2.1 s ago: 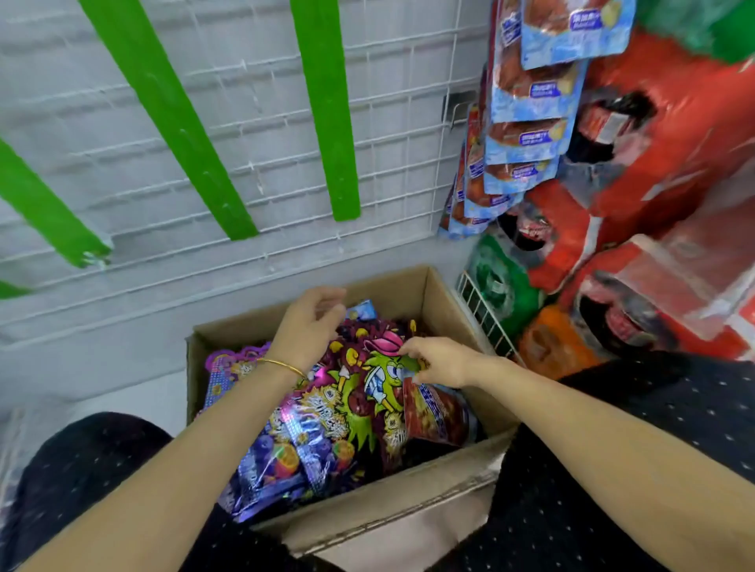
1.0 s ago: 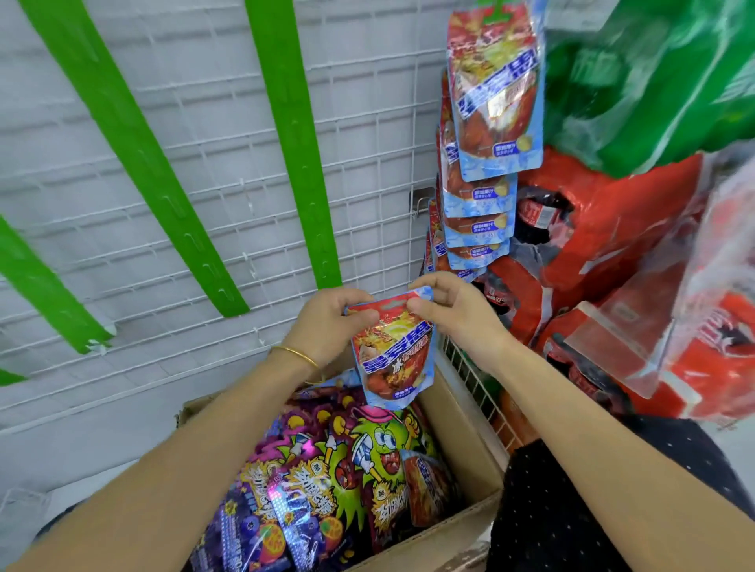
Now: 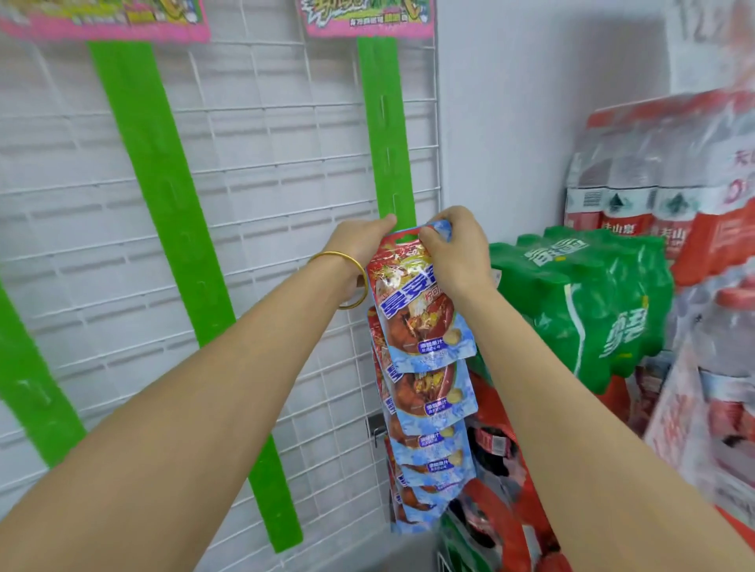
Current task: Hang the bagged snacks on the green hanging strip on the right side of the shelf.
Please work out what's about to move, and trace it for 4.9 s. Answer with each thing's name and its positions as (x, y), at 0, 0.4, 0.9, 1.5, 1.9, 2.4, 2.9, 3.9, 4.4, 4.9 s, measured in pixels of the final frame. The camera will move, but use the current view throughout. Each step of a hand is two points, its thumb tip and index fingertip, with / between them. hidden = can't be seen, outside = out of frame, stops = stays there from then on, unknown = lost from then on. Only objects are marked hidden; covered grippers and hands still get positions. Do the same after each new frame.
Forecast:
blue and red snack pouch: (422, 301) (414, 313) (419, 355) stops
blue and red snack pouch: outside outside outside outside outside outside outside (418, 254) (415, 279) (408, 298)
left hand: (395, 215)/(396, 234) (394, 218)/(395, 237) (366, 291)/(353, 273) outside outside outside (312, 553)/(311, 558) (392, 175)/(391, 189) (390, 175)/(392, 197) (353, 276)/(332, 240)
right hand: (426, 222)/(430, 220) (415, 236)/(422, 235) (435, 288)/(448, 257) outside outside outside (364, 525)/(362, 523) (426, 175)/(426, 188) (421, 203)/(423, 213) (435, 244)/(448, 219)

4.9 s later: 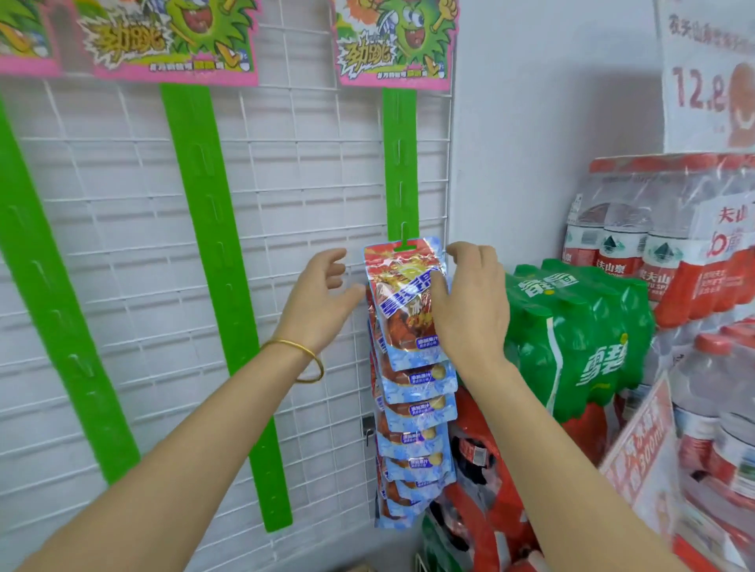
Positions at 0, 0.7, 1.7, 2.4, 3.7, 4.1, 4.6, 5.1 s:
blue and red snack pouch: hidden outside outside (341, 425) (414, 261) (411, 236) (412, 236) (412, 255)
left hand: (363, 287)/(348, 253) outside (186, 547)/(196, 564) (320, 382)/(320, 355) (372, 147)/(389, 175) (366, 143)/(399, 174) (364, 140)/(392, 170) (366, 141)/(391, 173)
right hand: (438, 267)/(452, 246) outside outside (352, 361)/(363, 364) (425, 190)/(434, 192) (425, 167)/(436, 168) (432, 167)/(439, 167) (426, 186)/(437, 188)

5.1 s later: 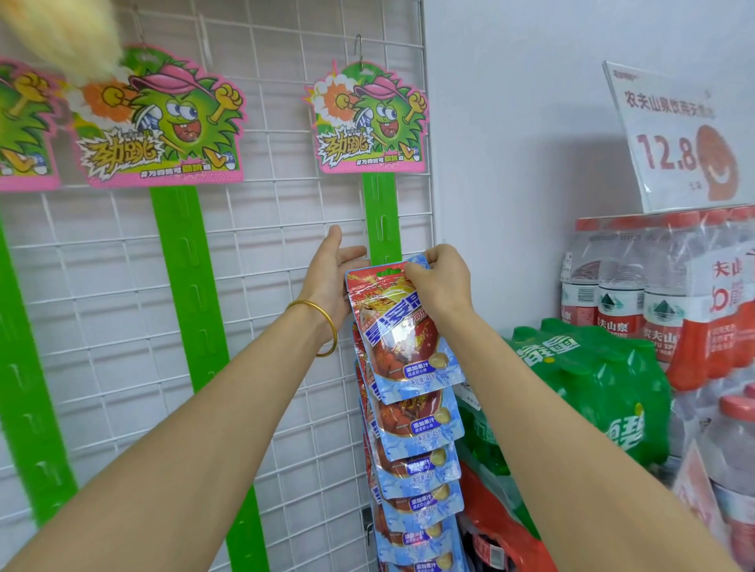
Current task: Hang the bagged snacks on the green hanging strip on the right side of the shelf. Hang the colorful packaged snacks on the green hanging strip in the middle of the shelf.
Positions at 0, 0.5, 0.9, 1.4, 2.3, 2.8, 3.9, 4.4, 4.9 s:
blue and red snack pouch: (401, 330) (400, 320) (406, 340) (421, 393) stops
left hand: (345, 227)/(374, 253) (342, 225)/(374, 253) (342, 232)/(373, 258) (308, 355)/(307, 347) outside outside outside outside/(223, 569) outside
right hand: (409, 262)/(420, 264) (402, 243)/(417, 250) (400, 266)/(418, 277) (415, 328)/(427, 312) outside outside outside outside outside

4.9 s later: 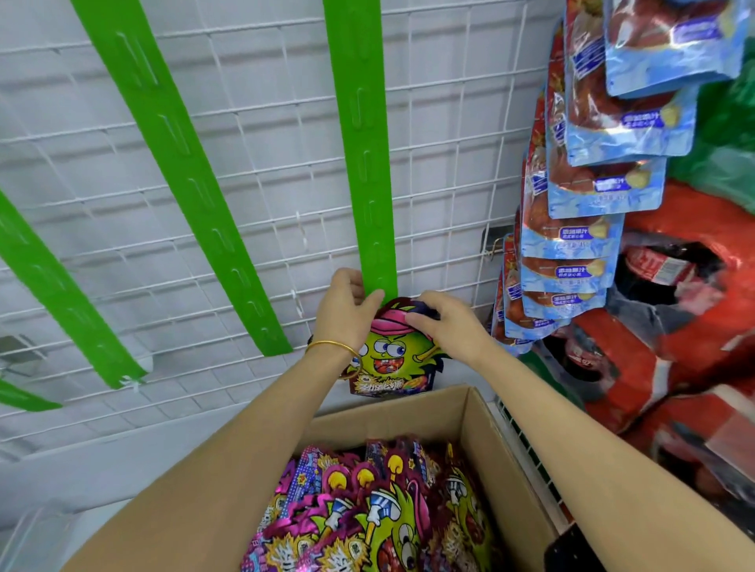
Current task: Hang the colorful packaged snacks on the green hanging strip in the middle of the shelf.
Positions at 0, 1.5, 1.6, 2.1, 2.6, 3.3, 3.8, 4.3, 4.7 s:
purple green-monster candy packet: (393, 350) (318, 394) stops
purple green-monster candy packet: (375, 537) (375, 537) (373, 567) (395, 472) (363, 458) (403, 360) (393, 346) (383, 348) (383, 343)
left hand: (382, 287)/(366, 276) (338, 414)/(336, 383) (334, 423)/(334, 393) (370, 426)/(365, 433) (319, 422)/(337, 418) (367, 258)/(362, 253) (380, 265)/(369, 289) (377, 258)/(379, 277) (372, 255)/(371, 287)
right hand: (405, 314)/(415, 321) (454, 535)/(435, 522) (454, 527)/(444, 516) (432, 395)/(428, 369) (438, 419)/(425, 440) (421, 314)/(413, 310) (403, 277)/(401, 270) (396, 276)/(395, 272) (393, 269)/(392, 266)

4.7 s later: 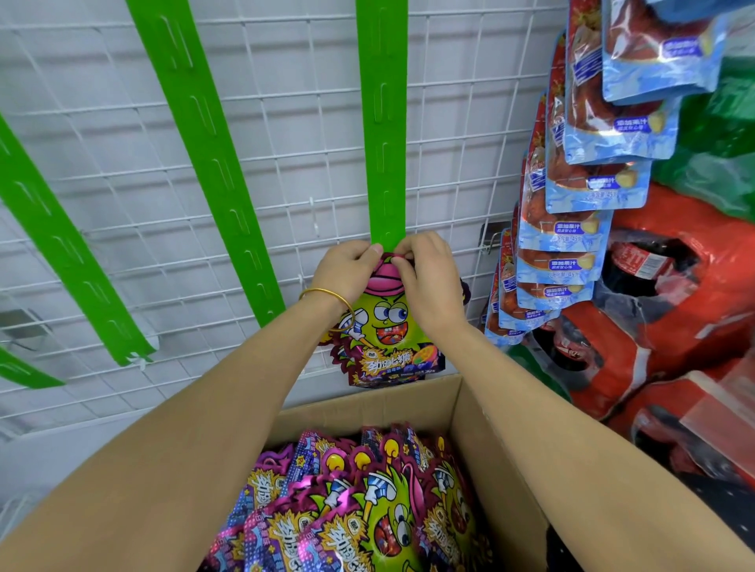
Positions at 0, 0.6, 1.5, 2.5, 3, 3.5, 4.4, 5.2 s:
purple green-monster candy packet: (389, 324) (386, 332) (385, 370) stops
purple green-monster candy packet: (448, 501) (448, 501) (430, 525) (428, 363) (395, 295) (394, 291) (384, 355) (384, 355)
purple green-monster candy packet: hidden hidden outside outside outside outside outside (375, 500)
left hand: (379, 243)/(378, 273) (365, 291)/(370, 259) (378, 463)/(379, 435) (328, 299)/(312, 274) (396, 202)/(382, 232) (393, 197)/(385, 218) (297, 392)/(296, 344) (375, 421)/(381, 425)
right hand: (398, 257)/(397, 255) (408, 278)/(413, 266) (417, 485)/(417, 476) (434, 313)/(434, 309) (411, 231)/(408, 223) (401, 224)/(399, 217) (398, 433)/(397, 411) (397, 364)/(392, 380)

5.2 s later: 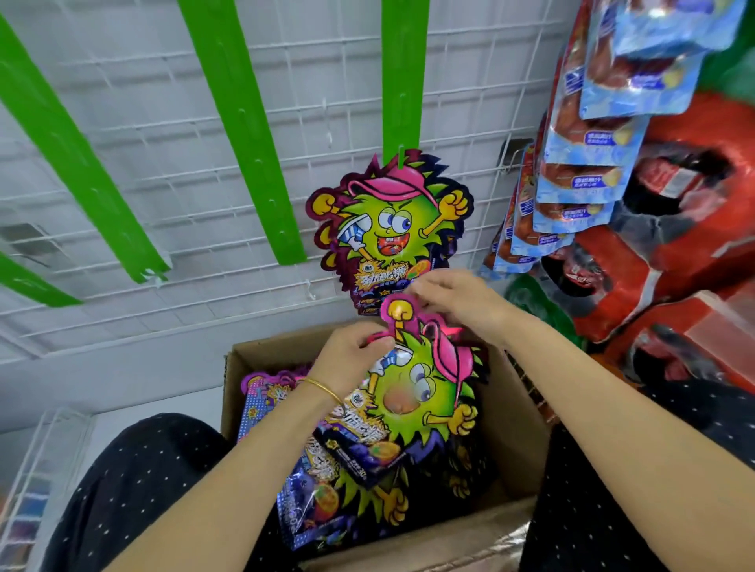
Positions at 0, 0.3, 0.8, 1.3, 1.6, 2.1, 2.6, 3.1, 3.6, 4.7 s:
purple green-monster candy packet: (399, 392) (401, 326) (428, 213) (426, 171) (416, 181) (397, 191) stops
purple green-monster candy packet: hidden hidden (421, 391) (421, 391) (421, 391) (421, 391) (421, 391) (416, 399) (404, 369) (439, 240)
left hand: (389, 338)/(394, 341) (361, 280)/(366, 287) (409, 73)/(405, 87) (424, 50)/(408, 90) (423, 42)/(401, 74) (362, 167)/(363, 110) (314, 350)/(325, 322) (305, 350)/(318, 322) (344, 326)/(395, 391) (357, 111)/(345, 79)
right hand: (411, 283)/(406, 300) (446, 270)/(442, 262) (443, 155)/(445, 163) (427, 71)/(438, 63) (424, 84)/(438, 80) (443, 146)/(468, 111) (397, 391)/(416, 359) (425, 391)/(420, 369) (446, 355)/(424, 344) (457, 183)/(443, 179)

